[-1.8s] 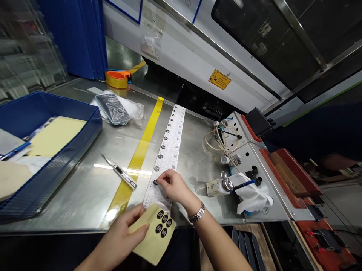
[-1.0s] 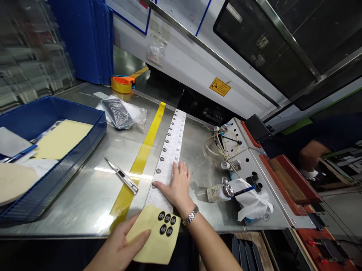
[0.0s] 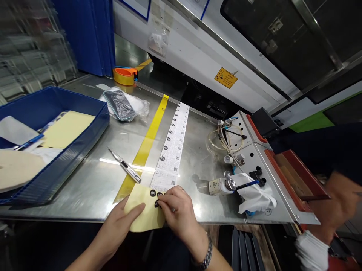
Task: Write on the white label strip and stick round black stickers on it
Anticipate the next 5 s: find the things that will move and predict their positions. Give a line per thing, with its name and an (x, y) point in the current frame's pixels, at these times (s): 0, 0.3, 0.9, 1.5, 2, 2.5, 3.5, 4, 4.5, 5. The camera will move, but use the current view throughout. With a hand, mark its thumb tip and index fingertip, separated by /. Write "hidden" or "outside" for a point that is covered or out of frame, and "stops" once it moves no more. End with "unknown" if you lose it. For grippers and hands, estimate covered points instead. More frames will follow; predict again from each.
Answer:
nearly empty yellow sticker sheet: (146, 209) (145, 207) (151, 210) (150, 210) (145, 208) (142, 210) (154, 231) (154, 230) (152, 214) (154, 215)
round black sticker: (162, 158) (162, 158) (162, 158) (162, 158) (162, 158) (162, 158) (162, 158) (162, 158) (170, 140) (170, 140)
round black sticker: (157, 204) (156, 202) (160, 172) (158, 170) (159, 171) (159, 171) (159, 171) (159, 171) (168, 148) (168, 149)
round black sticker: (165, 201) (165, 203) (165, 207) (164, 206) (162, 200) (158, 202) (155, 185) (154, 186) (165, 157) (165, 159)
round black sticker: (153, 193) (152, 191) (154, 194) (152, 193) (148, 190) (148, 191) (156, 218) (157, 217) (153, 197) (154, 201)
round black sticker: (159, 195) (159, 193) (161, 196) (160, 195) (156, 190) (155, 191) (162, 220) (163, 219) (160, 197) (162, 198)
round black sticker: (167, 193) (167, 194) (167, 198) (166, 196) (162, 191) (164, 201) (168, 222) (169, 221) (167, 197) (170, 197)
left hand: (148, 199)/(147, 190) (147, 195)/(148, 185) (149, 199)/(149, 190) (148, 198)/(147, 189) (144, 201)/(139, 185) (143, 204)/(141, 186) (145, 224)/(159, 213) (143, 223)/(157, 209) (146, 204)/(151, 198) (149, 200)/(156, 194)
right hand: (161, 200)/(156, 199) (161, 198)/(156, 198) (166, 170)/(163, 172) (163, 168)/(171, 158) (167, 199)/(165, 197) (162, 201)/(157, 198) (158, 183)/(158, 185) (156, 184)/(163, 173) (166, 154)/(180, 143) (165, 197)/(164, 187)

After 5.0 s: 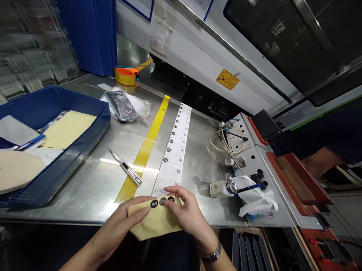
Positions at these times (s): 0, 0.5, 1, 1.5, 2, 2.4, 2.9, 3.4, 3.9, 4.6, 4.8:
nearly empty yellow sticker sheet: (154, 218) (148, 222) (147, 225) (146, 224) (155, 220) (156, 219) (154, 221) (149, 223) (148, 223) (146, 222) (148, 219)
round black sticker: (154, 203) (154, 204) (153, 207) (152, 207) (165, 177) (161, 174) stops
round black sticker: (162, 201) hidden hidden hidden (162, 204) (163, 205) (161, 203) (157, 207) (157, 205) (157, 204) (161, 205)
left hand: (149, 203)/(156, 196) (153, 200)/(160, 199) (153, 202)/(160, 203) (154, 200)/(160, 205) (155, 201)/(158, 206) (155, 199)/(158, 208) (153, 197)/(151, 205) (150, 202)/(149, 208) (151, 201)/(148, 207) stops
right hand: (165, 200)/(164, 190) (160, 204)/(153, 202) (159, 205)/(154, 206) (159, 208)/(153, 209) (169, 177)/(168, 182) (164, 172)/(163, 175) (174, 182)/(172, 185) (162, 205)/(157, 204) (163, 204)/(158, 203) (162, 207)/(157, 207) (170, 205)/(165, 208)

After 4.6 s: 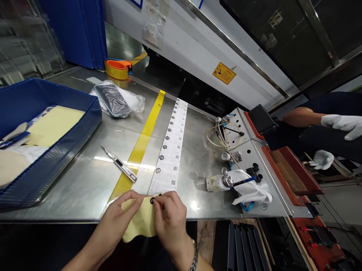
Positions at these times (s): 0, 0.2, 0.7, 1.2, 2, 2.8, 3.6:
nearly empty yellow sticker sheet: (143, 218) (145, 215) (153, 231) (151, 234) (147, 236) (143, 228) (158, 251)
round black sticker: (153, 200) (157, 201) (154, 185) (154, 185) (154, 185) (154, 185) hidden
round black sticker: hidden (162, 195) (166, 221) (163, 219) (159, 212) (158, 203) (164, 174)
left hand: (146, 196)/(143, 202) (146, 196)/(142, 204) (149, 209)/(149, 219) (146, 205)/(139, 218) (139, 201)/(136, 215) (141, 203)/(135, 217) (152, 228)/(148, 243)
right hand: (159, 203)/(153, 203) (166, 201)/(161, 204) (159, 184)/(157, 185) (161, 178)/(166, 174) (165, 210)/(163, 213) (164, 205)/(157, 203) (164, 172)/(166, 175)

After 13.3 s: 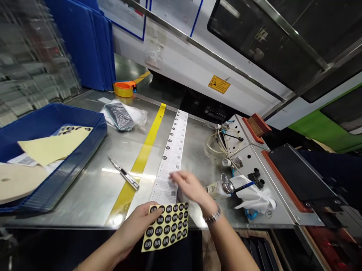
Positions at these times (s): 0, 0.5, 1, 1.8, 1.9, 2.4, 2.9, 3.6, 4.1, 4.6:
full yellow sheet of black stickers: (166, 227) (164, 226) (159, 230) (167, 219) (167, 219) (166, 223) (168, 221) (164, 229) (161, 228) (160, 227)
round black sticker: (161, 210) (166, 209) (164, 210) (163, 166) stops
left hand: (166, 205)/(165, 214) (165, 204)/(168, 214) (163, 203)/(167, 209) (163, 199)/(168, 205) (163, 198)/(169, 204) (164, 200)/(167, 205) (163, 200)/(169, 206) (166, 216)/(170, 208) (163, 214)/(169, 207) (166, 210)/(167, 204)
right hand: (172, 173)/(168, 178) (176, 205)/(172, 206) (168, 208)/(162, 211) (165, 164)/(164, 166) (165, 164)/(164, 167) (165, 166)/(163, 168) (171, 162)/(173, 164) (164, 209)/(158, 209) (165, 208)/(161, 209) (167, 207)/(163, 211)

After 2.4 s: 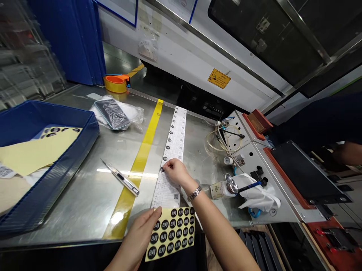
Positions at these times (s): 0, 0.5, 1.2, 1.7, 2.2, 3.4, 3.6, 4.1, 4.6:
full yellow sheet of black stickers: (171, 233) (173, 230) (169, 238) (166, 237) (165, 237) (165, 232) (162, 234) (175, 231) (173, 233)
round black sticker: hidden (161, 212) (163, 218) (163, 219) (163, 215) (163, 212) (163, 211) (163, 186) (159, 185)
left hand: (167, 207)/(171, 212) (166, 207)/(173, 212) (170, 225)/(174, 215) (167, 221)/(173, 213) (170, 217)/(171, 209) (168, 214)/(170, 212) (169, 214)/(169, 210) (173, 216)/(169, 212) (172, 216)/(170, 215)
right hand: (165, 167)/(164, 170) (172, 164)/(174, 165) (167, 216)/(162, 217) (168, 215)/(164, 217) (171, 213)/(166, 218) (167, 212)/(163, 212) (169, 209)/(163, 213) (167, 184)/(167, 187) (162, 183)/(162, 185)

